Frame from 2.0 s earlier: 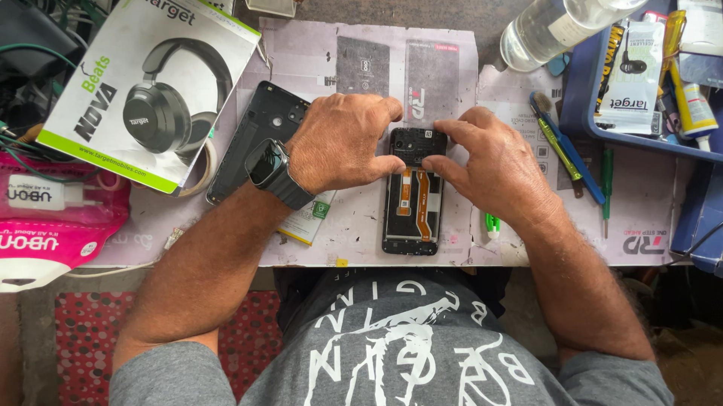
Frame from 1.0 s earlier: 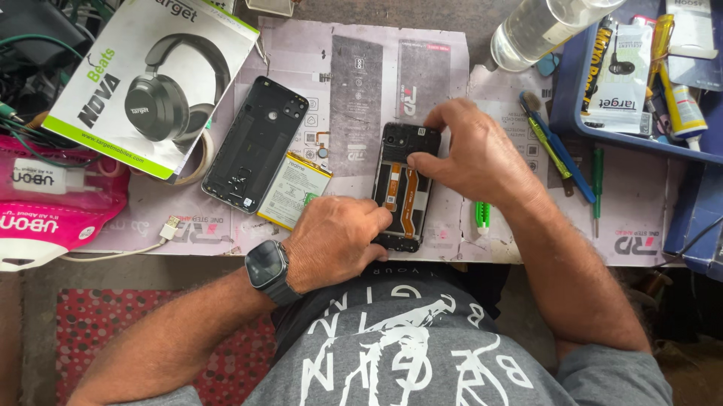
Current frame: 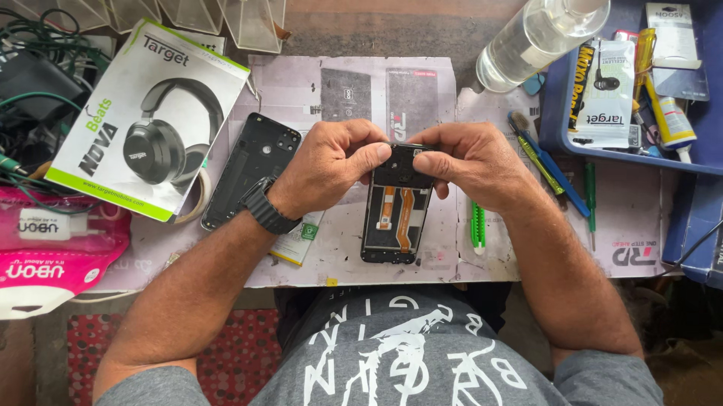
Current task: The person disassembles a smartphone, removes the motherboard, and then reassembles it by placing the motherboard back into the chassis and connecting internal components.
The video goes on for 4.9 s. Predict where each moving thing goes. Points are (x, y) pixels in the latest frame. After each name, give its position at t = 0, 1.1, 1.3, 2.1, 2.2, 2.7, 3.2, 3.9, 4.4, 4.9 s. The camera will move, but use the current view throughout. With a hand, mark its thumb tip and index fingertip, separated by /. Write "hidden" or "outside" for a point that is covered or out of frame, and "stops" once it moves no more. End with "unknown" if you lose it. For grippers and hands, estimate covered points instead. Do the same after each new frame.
opened smartphone chassis with orange flex cables: (399, 205) (390, 199) (388, 199) (386, 197) (385, 196) (387, 205) (386, 210) (388, 213) stops
small black plastic motherboard cover: (404, 166) (401, 162) (399, 166) (396, 161) (398, 170) (433, 122) stops
left hand: (388, 149)/(393, 154) (387, 163)/(396, 157) (384, 157)/(392, 161) (376, 151)/(388, 147) (365, 137)/(388, 148) (372, 161)/(384, 160) (376, 159)/(385, 170) (374, 161)/(388, 171) (382, 173)/(387, 179) (376, 191)/(383, 174)
right hand: (418, 161)/(406, 153) (421, 155)/(413, 152) (418, 164)/(411, 157) (392, 187)/(399, 144) (394, 185)/(401, 159) (430, 144)/(441, 111) (397, 181)/(394, 174) (397, 185)/(394, 179) (404, 174)/(397, 176) (409, 169)/(403, 172)

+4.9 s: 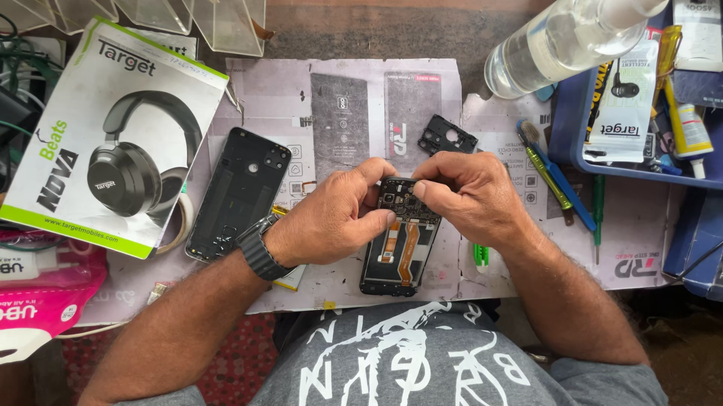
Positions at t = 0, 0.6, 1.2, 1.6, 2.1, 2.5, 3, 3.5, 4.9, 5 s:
opened smartphone chassis with orange flex cables: (403, 237) (395, 225) (392, 226) (393, 224) (392, 223) (389, 225) (389, 228) (385, 228) (396, 231) (395, 232)
small black plastic motherboard cover: (447, 139) (450, 141) (444, 169) (433, 173) (437, 175) (400, 186) (398, 188) (400, 188) (404, 192) (403, 194)
left hand: (386, 216)/(393, 194) (382, 198)/(389, 181) (383, 198)/(387, 184) (382, 200)/(387, 182) (381, 201)/(385, 185) (368, 172)/(388, 179) (365, 199)/(387, 181) (360, 195)/(391, 181) (386, 197)/(391, 191) (387, 199)/(390, 193)
right hand: (422, 188)/(415, 189) (452, 170)/(460, 133) (463, 170)/(465, 163) (449, 202)/(448, 184) (448, 198)/(447, 151) (422, 213)/(413, 179) (412, 221)/(405, 185) (419, 217)/(409, 188) (417, 195)/(410, 180) (419, 194)/(415, 183)

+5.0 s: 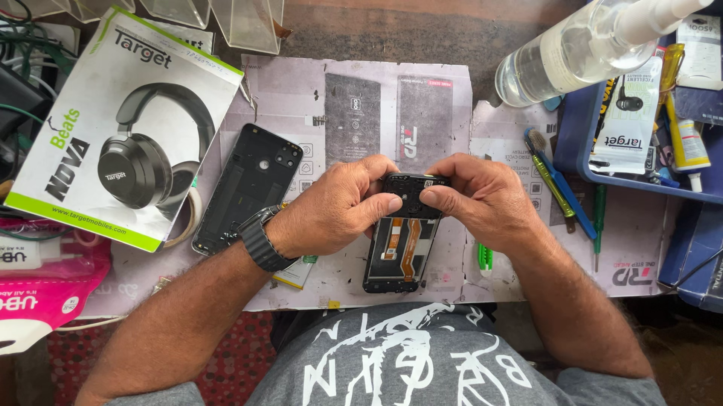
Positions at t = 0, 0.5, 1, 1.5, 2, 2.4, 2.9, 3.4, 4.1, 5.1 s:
opened smartphone chassis with orange flex cables: (404, 233) (413, 237) (404, 237) (408, 229) (406, 227) (407, 228) (413, 233) (389, 251) (417, 223) (413, 230)
small black plastic motherboard cover: (413, 195) (423, 201) (414, 201) (416, 192) (414, 189) (417, 188) (424, 195) (392, 198) (436, 179) (427, 186)
left hand: (399, 200)/(401, 194) (415, 211)/(409, 200) (412, 212)/(404, 204) (405, 212)/(405, 193) (402, 210)/(400, 193) (402, 211)/(403, 193) (412, 214)/(408, 201) (386, 216)/(385, 203) (419, 234)/(412, 197) (420, 223)/(413, 187)
right hand: (430, 196)/(424, 185) (432, 197)/(431, 190) (421, 196)/(419, 195) (433, 204)/(418, 183) (427, 218)/(420, 176) (432, 205)/(424, 179) (420, 189)/(420, 182) (406, 194)/(392, 179) (438, 167)/(438, 152) (453, 190)/(446, 177)

